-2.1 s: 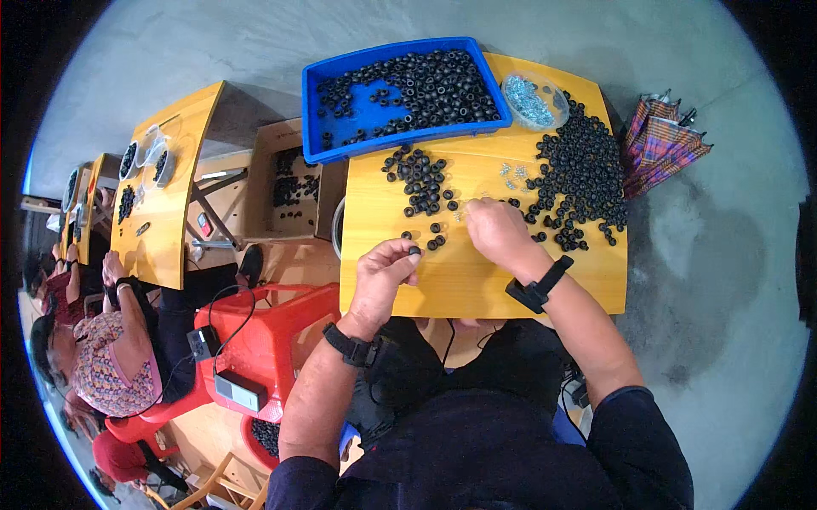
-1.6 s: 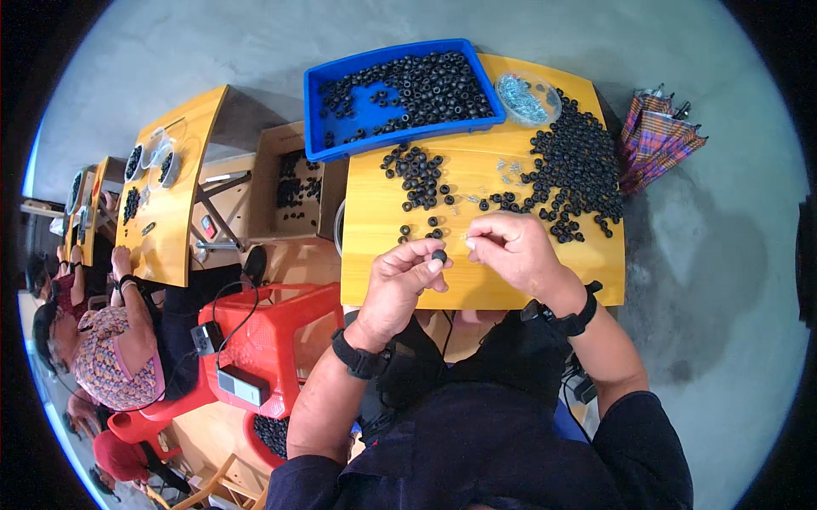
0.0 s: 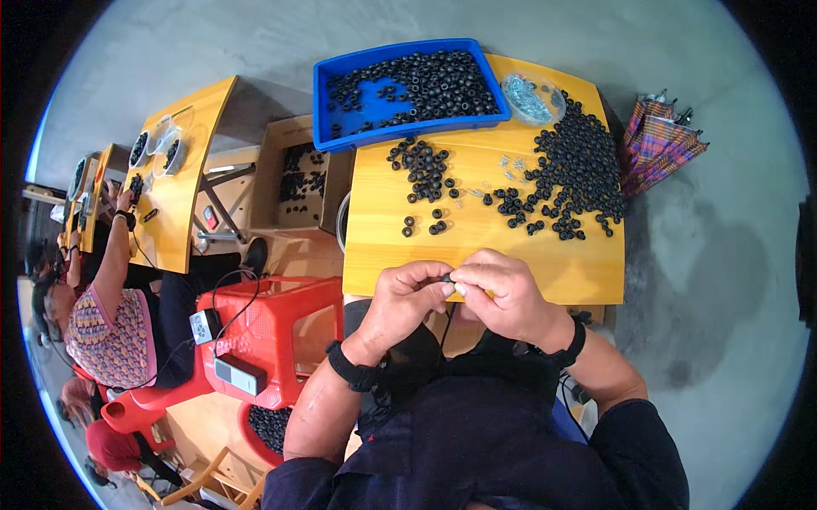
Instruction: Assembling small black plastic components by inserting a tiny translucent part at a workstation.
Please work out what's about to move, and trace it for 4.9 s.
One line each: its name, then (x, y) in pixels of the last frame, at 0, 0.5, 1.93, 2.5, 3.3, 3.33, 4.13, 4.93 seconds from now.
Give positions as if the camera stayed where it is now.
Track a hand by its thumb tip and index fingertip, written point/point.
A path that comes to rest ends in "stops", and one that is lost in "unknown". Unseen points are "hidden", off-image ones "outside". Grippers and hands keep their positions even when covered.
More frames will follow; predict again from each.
small black plastic insert: hidden hidden (449, 260) (441, 273) stops
left hand: (449, 285)/(454, 276) (437, 282)/(444, 272) (435, 283)/(440, 266) (441, 286)/(446, 269) (439, 280)/(444, 265) (438, 280)/(444, 265) (440, 287)/(443, 275) (440, 288)/(443, 272)
right hand: (467, 285)/(457, 278) (450, 211)/(448, 207) (463, 259)/(451, 252) (457, 271)/(448, 267) (451, 267)/(440, 266) (451, 267)/(441, 267) (447, 268)/(444, 270) (455, 274)/(440, 272)

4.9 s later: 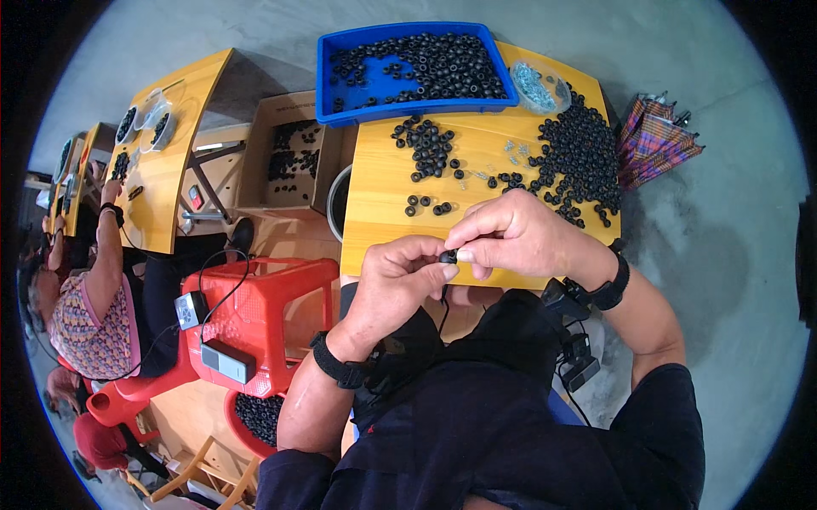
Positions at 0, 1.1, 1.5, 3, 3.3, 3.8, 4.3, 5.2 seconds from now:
black round plastic cap: (447, 258) (438, 248) (440, 251) (455, 280) (458, 286) (464, 299) (461, 300) (451, 293)
left hand: (453, 269)/(456, 253) (442, 259)/(445, 241) (443, 261)/(445, 246) (461, 291)/(464, 283) (469, 297)/(470, 290) (476, 311)/(476, 306) (474, 310)/(475, 306) (460, 311)/(465, 290)
right hand: (470, 255)/(453, 252) (451, 232)/(450, 241) (451, 236)/(450, 244) (469, 280)/(466, 277) (469, 281)/(463, 294) (474, 295)/(473, 322) (468, 295)/(472, 324) (453, 272)/(455, 315)

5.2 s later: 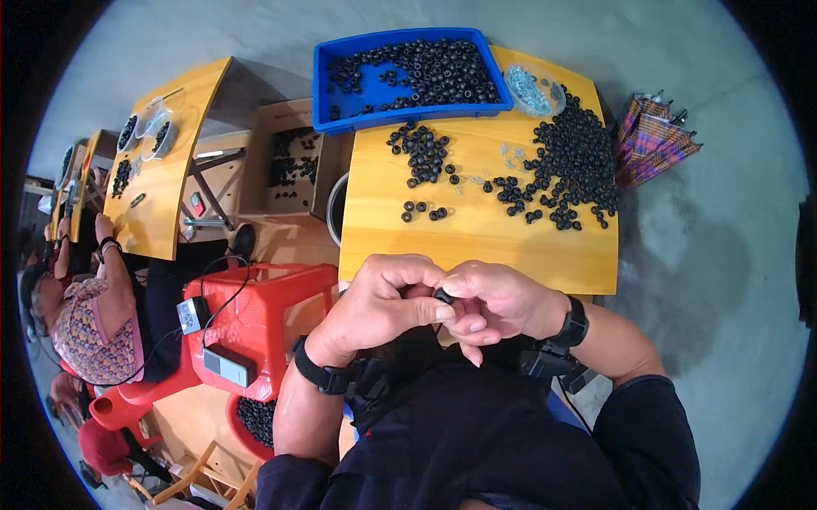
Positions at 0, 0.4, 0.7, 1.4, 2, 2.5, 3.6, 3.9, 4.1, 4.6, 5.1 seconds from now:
black round plastic cap: (443, 296) (444, 299) (454, 303) (477, 323) (470, 318) hidden (445, 276) (446, 277) (445, 276) (448, 279) (451, 285)
small black plastic insert: hidden hidden hidden hidden hidden hidden (465, 263) (467, 259) (467, 252) (463, 271) (458, 279)
left hand: (451, 314)/(456, 293) (451, 314)/(459, 292) (462, 314)/(466, 298) (489, 336)/(488, 327) (479, 329)/(483, 320) (466, 278)/(468, 263) (454, 287)/(456, 271) (453, 288)/(454, 274) (450, 289)/(451, 271) (455, 288)/(457, 275) (458, 294)/(462, 280)
right hand: (444, 275)/(447, 318) (447, 274)/(454, 322) (461, 281)/(468, 328) (484, 313)/(486, 347) (475, 300)/(472, 338) (472, 265)/(465, 262) (481, 254)/(462, 255) (484, 244)/(469, 251) (485, 239)/(470, 241) (477, 263)/(466, 268) (472, 273)/(464, 277)

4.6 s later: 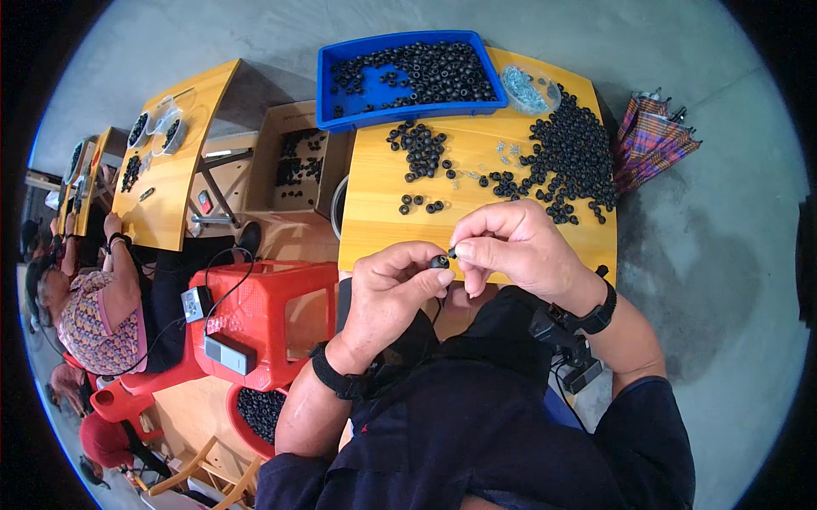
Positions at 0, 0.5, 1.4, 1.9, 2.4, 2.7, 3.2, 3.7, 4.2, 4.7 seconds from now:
black round plastic cap: (439, 263) (442, 268) (438, 269) (449, 281) (445, 279) (450, 284) (457, 292) (454, 286) (458, 282) hidden
left hand: (445, 271)/(448, 259) (448, 277)/(452, 264) (450, 276)/(449, 264) (458, 289)/(460, 281) (453, 290)/(455, 278) (461, 292)/(464, 284) (470, 302)/(474, 300) (464, 293)/(470, 289) (467, 294)/(470, 280) (462, 304)/(464, 287)
right hand: (465, 244)/(455, 250) (461, 255)/(454, 260) (453, 257)/(449, 262) (462, 274)/(455, 277) (457, 278)/(455, 278) (458, 276)/(456, 284) (464, 283)/(469, 314) (462, 282)/(462, 308) (461, 269)/(466, 301) (450, 273)/(465, 312)

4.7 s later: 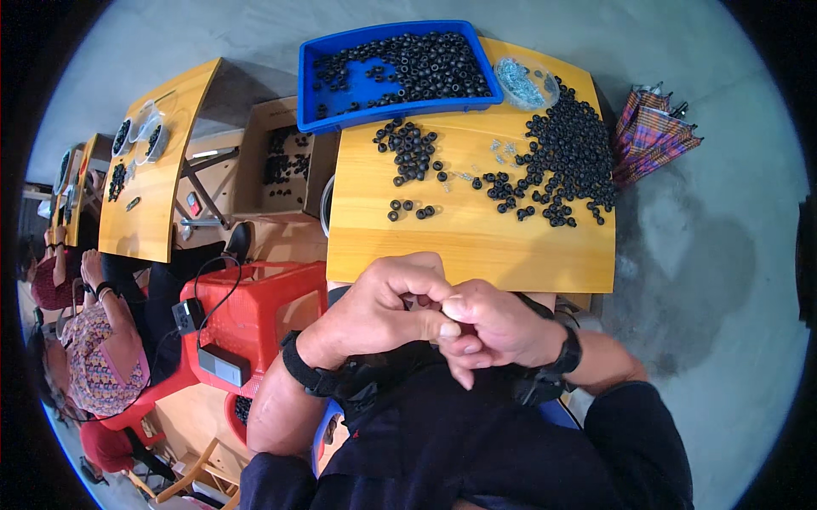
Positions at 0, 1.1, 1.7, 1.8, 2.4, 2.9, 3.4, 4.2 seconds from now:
black round plastic cap: hidden (424, 288) (426, 279) (426, 277) (428, 288) (425, 290) (464, 243) (494, 206)
left hand: (454, 331)/(456, 313) (435, 305)/(440, 289) (436, 293)/(439, 280) (434, 290)/(438, 277) (434, 295)/(441, 281) (438, 298)/(439, 288) (430, 306)/(429, 293) (388, 199)/(383, 190)
right hand: (441, 297)/(457, 337) (428, 271)/(440, 311) (441, 261)/(440, 302) (442, 257)/(440, 299) (435, 270)/(437, 310) (428, 276)/(452, 324) (420, 283)/(436, 318) (494, 216)/(500, 202)

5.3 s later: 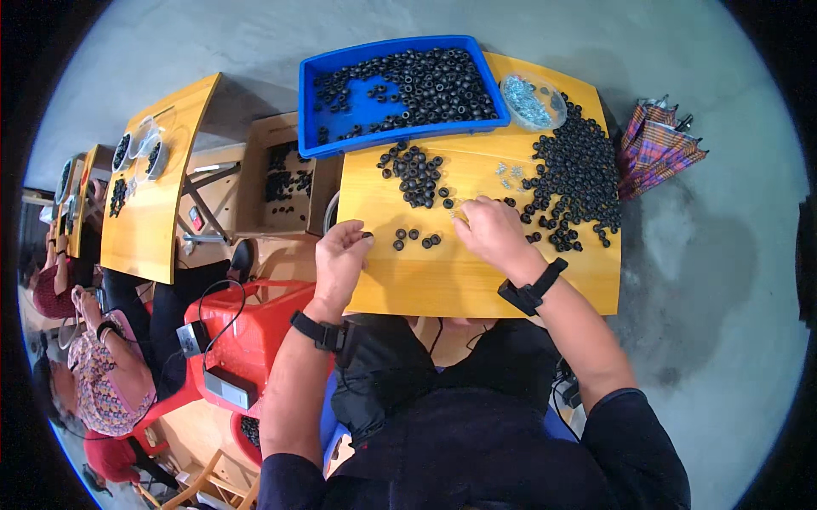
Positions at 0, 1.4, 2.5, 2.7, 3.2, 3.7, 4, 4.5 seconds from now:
black round plastic cap: (368, 235) (371, 255) (397, 264) (418, 282) (436, 326) (447, 351) (450, 367) (443, 371)
tiny translucent pin: hidden hidden (478, 221) (476, 236) (470, 282) (473, 309) (466, 321) (450, 327)
left hand: (370, 237)/(365, 226) (374, 257)/(375, 249) (395, 267)/(397, 252) (413, 280)/(416, 264) (428, 303)/(431, 283) (427, 313)/(434, 298) (420, 314)/(438, 302) (420, 318)/(429, 306)
right hand: (460, 221)/(470, 219) (484, 216)/(483, 214) (486, 223)/(480, 224) (486, 236)/(477, 237) (483, 285)/(475, 282) (485, 315)/(479, 310) (481, 326)/(475, 323) (466, 330)/(461, 329)

